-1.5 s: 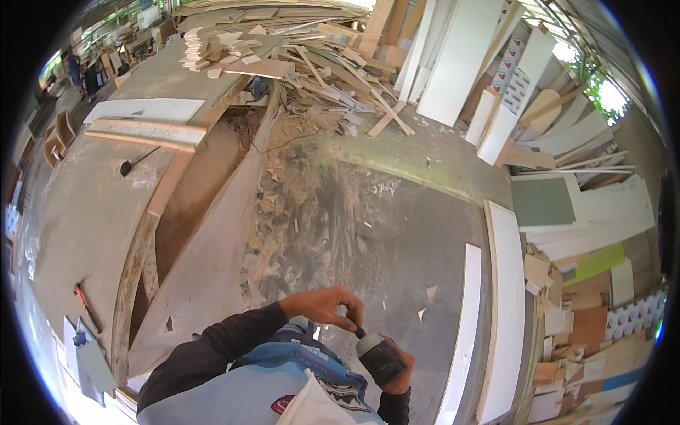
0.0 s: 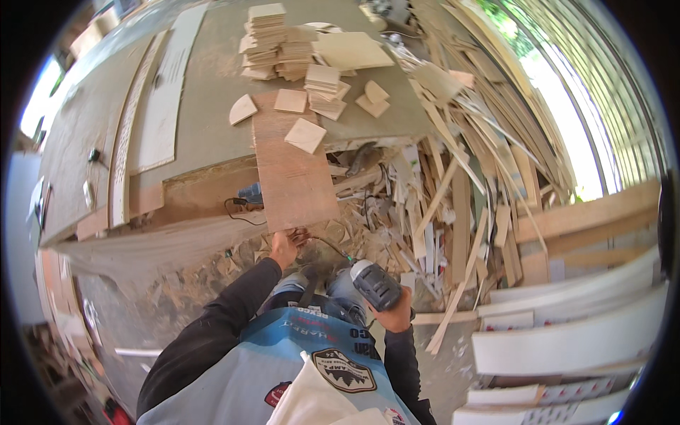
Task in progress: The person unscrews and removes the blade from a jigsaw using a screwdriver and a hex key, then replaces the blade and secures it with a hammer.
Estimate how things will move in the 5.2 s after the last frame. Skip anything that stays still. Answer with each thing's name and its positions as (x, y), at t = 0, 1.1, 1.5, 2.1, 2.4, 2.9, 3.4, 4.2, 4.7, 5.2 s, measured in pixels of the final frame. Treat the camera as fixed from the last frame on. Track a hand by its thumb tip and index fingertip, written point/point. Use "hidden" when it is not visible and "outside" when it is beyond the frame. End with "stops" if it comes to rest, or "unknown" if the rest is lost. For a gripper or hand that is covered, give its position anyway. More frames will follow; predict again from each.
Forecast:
black and grey cordless driver: (376, 285) (339, 184) (343, 179) (345, 170) (344, 169) (357, 168) (358, 173) (318, 162) (320, 170) (321, 168)
left hand: (289, 226)/(302, 226) (317, 226)/(318, 212) (313, 229)/(314, 212) (323, 227)/(328, 213) (324, 220)/(329, 205) (330, 214)/(334, 202) (327, 222)/(330, 210) (321, 213)/(323, 202) (329, 208)/(333, 198) (323, 210)/(327, 200)
right hand: (365, 296)/(370, 284) (353, 181)/(337, 174) (357, 179)/(339, 172) (359, 181)/(342, 174) (354, 163)/(332, 162) (366, 175)/(353, 170) (372, 183)/(358, 176) (326, 181)/(318, 175) (332, 178)/(320, 175) (337, 170)/(322, 169)

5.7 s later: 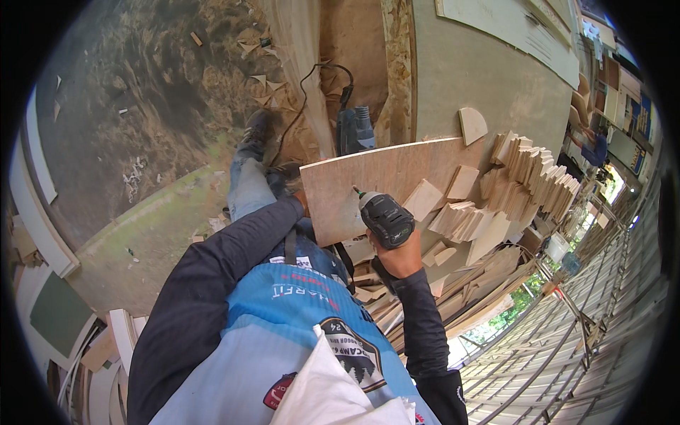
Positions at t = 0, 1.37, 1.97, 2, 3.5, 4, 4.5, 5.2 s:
black and grey cordless driver: (387, 220) (372, 224) (363, 229) (364, 229) (344, 237) (338, 235) (321, 238) (405, 301)
left hand: (320, 183)/(331, 187) (314, 171)/(336, 179) (310, 167)/(335, 179) (310, 166)/(335, 179) (316, 168)/(324, 174) (306, 167)/(319, 176) (301, 168)/(319, 177) (275, 171)/(291, 175)
right hand: (373, 234)/(374, 219) (365, 244)/(376, 225) (356, 248)/(370, 232) (356, 248)/(370, 232) (335, 248)/(354, 238) (328, 246)/(351, 237) (318, 245)/(341, 232) (399, 280)/(404, 281)

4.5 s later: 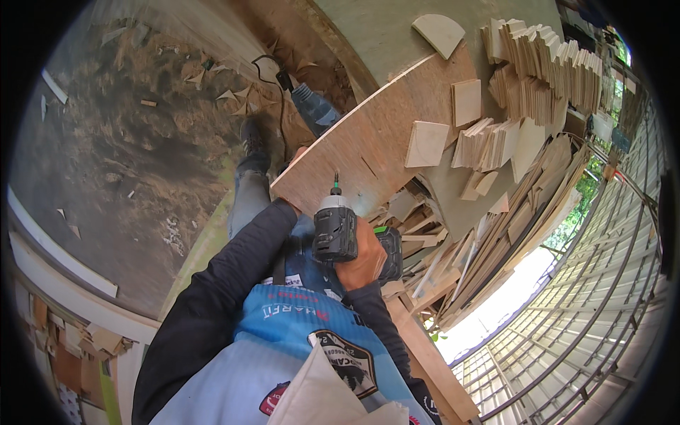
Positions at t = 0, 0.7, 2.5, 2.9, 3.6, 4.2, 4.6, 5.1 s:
black and grey cordless driver: (336, 231) (449, 250) hidden hidden hidden hidden hidden hidden
blue corded jigsaw: (316, 109) (316, 109) (316, 109) (316, 109) (327, 104) (325, 95) (320, 96) (313, 97)
left hand: (300, 159)/(321, 159) (281, 172)/(299, 166) (242, 168)/(255, 116) (270, 173)/(271, 126) (266, 152)/(268, 127) (274, 150)/(272, 119) (283, 169)/(291, 130) (291, 188)/(291, 136)
right hand: (336, 238)/(353, 216) (440, 234)/(446, 232) unknown

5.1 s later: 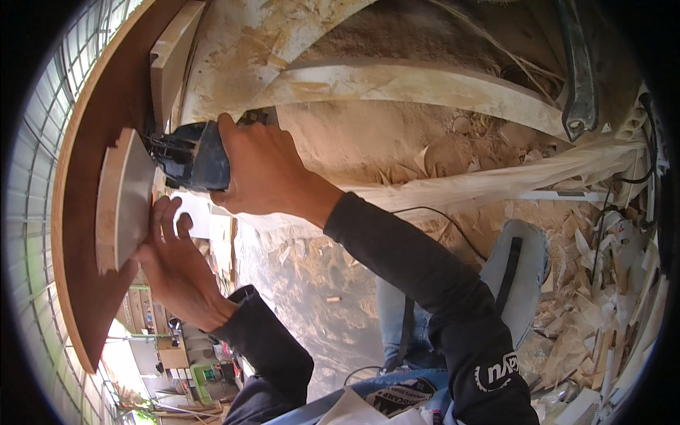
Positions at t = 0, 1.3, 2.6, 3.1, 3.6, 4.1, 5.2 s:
blue corded jigsaw: (200, 157) (243, 160) (229, 162) (237, 163) (241, 160) (242, 157) (247, 160)
left hand: (128, 248)/(143, 201) (175, 231)/(165, 208) (131, 266)/(131, 220) (132, 264)/(132, 216) (131, 261)/(133, 213) stops
right hand: (227, 188)/(236, 134) (230, 183)/(233, 128) (161, 164)/(158, 135) (165, 157)/(170, 137) (172, 158)/(170, 142) (176, 157)/(171, 139) (171, 162)/(177, 148)

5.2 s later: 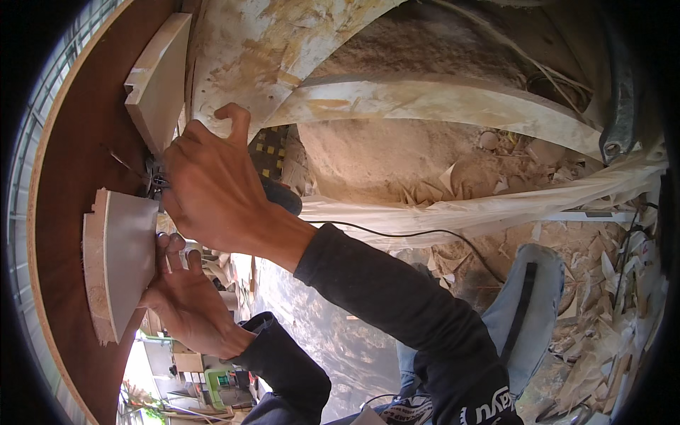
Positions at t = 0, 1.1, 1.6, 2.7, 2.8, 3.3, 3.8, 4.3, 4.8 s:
blue corded jigsaw: (260, 191) (193, 190) (196, 190) (258, 192) (258, 193) (254, 188) (253, 188) (257, 192) (208, 191)
left hand: (135, 298)/(141, 239) (146, 289)/(147, 243) (150, 286)/(153, 241) (146, 300)/(148, 256) (146, 300)/(145, 257) (150, 301)/(148, 256) (149, 301)/(153, 254) (151, 301)/(153, 256) (171, 289)/(186, 242)
right hand: (178, 194)/(183, 180) (210, 220)/(220, 172) (209, 217)/(215, 172) (172, 201)/(169, 176) (167, 200)/(163, 174) (180, 202)/(165, 168) (175, 193)/(168, 163) (176, 198)/(176, 178) (237, 270)/(227, 216)

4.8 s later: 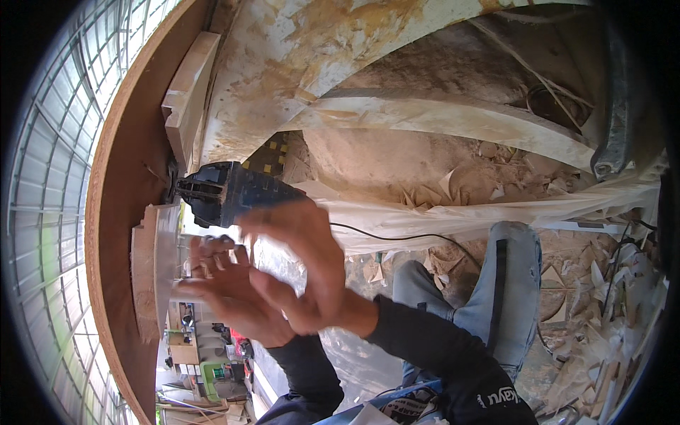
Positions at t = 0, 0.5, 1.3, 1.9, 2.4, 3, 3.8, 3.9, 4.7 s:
blue corded jigsaw: (234, 195) (234, 195) hidden hidden (250, 237) (267, 287) (79, 332) (72, 328) (52, 204)
small dark jigsaw blade: hidden hidden (126, 252) (131, 242) hidden hidden (109, 317) (102, 312) (70, 186)
left hand: (188, 285)/(201, 240) (246, 289)/(244, 274) (128, 268)/(140, 255) (132, 255)/(145, 247) (150, 232)/(155, 224) (161, 263)/(146, 225) (109, 317)/(111, 314) (102, 314)/(104, 311) (68, 193)/(71, 187)
right hand: (257, 270)/(250, 222) (256, 305)/(244, 286) (344, 217)/(343, 170) (346, 209)/(347, 164) (281, 241)/(278, 214) (300, 301)/(292, 269) (114, 387)/(93, 328) (109, 387)/(87, 325) (94, 259)/(85, 195)

